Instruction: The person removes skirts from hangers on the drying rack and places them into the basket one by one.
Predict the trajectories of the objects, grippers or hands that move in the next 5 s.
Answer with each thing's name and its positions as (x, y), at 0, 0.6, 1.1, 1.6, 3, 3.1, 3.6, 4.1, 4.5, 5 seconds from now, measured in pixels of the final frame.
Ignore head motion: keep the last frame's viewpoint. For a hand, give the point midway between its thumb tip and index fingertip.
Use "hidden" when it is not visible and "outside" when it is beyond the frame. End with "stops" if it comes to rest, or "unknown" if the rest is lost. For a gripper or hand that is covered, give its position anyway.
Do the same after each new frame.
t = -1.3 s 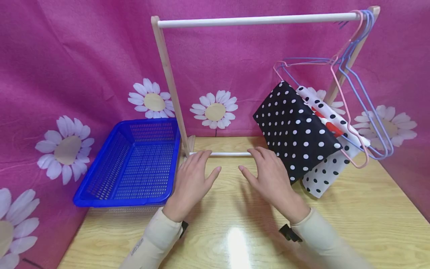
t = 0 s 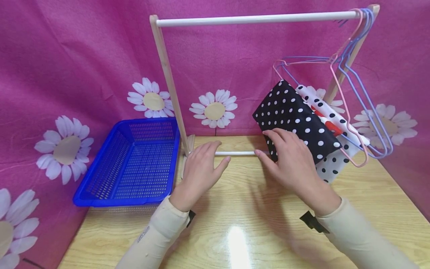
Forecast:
left hand: (227, 149) (232, 148) (238, 147) (242, 148) (251, 148) (251, 148) (252, 150) (254, 151) (255, 151) (257, 150)
right hand: (261, 142) (277, 130) (294, 123) (308, 118) (329, 105) (326, 106) (329, 105) (333, 103) stops

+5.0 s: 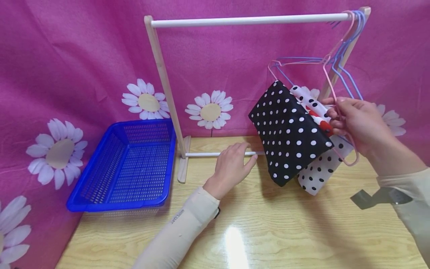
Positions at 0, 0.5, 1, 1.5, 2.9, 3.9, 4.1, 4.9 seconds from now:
black skirt with white polka dots: (288, 132) (289, 132) (288, 133) (288, 132) (285, 133) (283, 134) (282, 134) (278, 135)
pink wire hanger: (324, 68) (324, 68) (323, 68) (323, 68) (311, 68) (305, 69) (303, 68) (297, 68)
right hand: (326, 101) (325, 103) (326, 104) (327, 103) (316, 104) (311, 103) (310, 103) (304, 104)

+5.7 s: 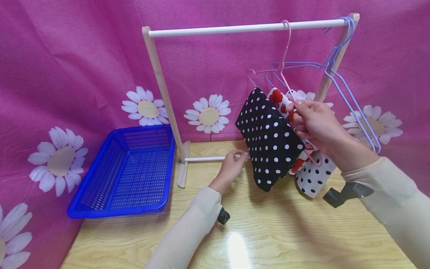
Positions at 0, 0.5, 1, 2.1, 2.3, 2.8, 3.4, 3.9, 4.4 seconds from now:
black skirt with white polka dots: (267, 138) (264, 138) (262, 138) (255, 138) (254, 138) (252, 137) (250, 136) (248, 134) (247, 134)
left hand: (248, 152) (248, 151) (251, 151) (237, 147) (235, 146) (231, 141) (227, 140) (227, 133) (225, 132)

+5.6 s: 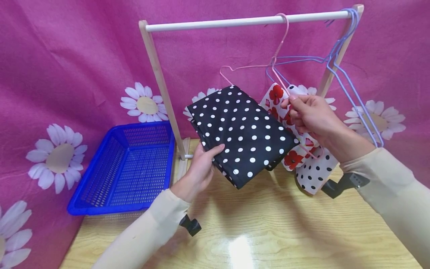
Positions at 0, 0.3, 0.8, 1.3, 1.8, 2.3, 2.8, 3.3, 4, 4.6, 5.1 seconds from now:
black skirt with white polka dots: (241, 135) (239, 137) (238, 139) (235, 141) (232, 143) (231, 144) (229, 145) (228, 147) (231, 144) (233, 146) (237, 154)
pink wire hanger: (272, 68) (270, 68) (268, 68) (265, 68) stops
left hand: (224, 140) (223, 143) (223, 150) (223, 154) (221, 158) (219, 159) (216, 160) (213, 164) (211, 154) (207, 155) (215, 166)

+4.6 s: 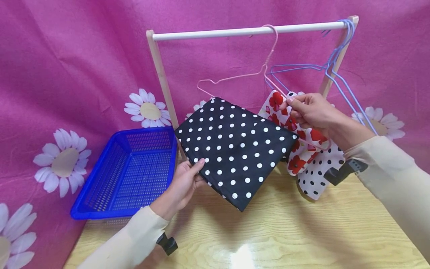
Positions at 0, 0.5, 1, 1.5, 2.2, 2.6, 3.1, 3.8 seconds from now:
black skirt with white polka dots: (235, 150) (239, 158) (236, 162) (232, 160) (226, 158) (224, 159) (232, 164) (225, 161)
left hand: (209, 159) (217, 171) (212, 175) (204, 173) (195, 172) (195, 178) (205, 190) (192, 184)

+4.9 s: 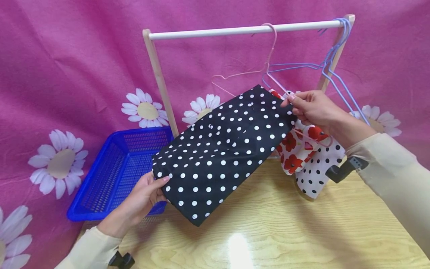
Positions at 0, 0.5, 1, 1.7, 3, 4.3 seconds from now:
black skirt with white polka dots: (220, 153) (216, 151) (213, 151) (205, 155) (185, 179) (166, 141)
pink wire hanger: (266, 73) (267, 74) (267, 74) (267, 73) (266, 73) (257, 74)
left hand: (177, 173) (168, 161) (161, 158) (151, 159) (165, 141) (154, 105)

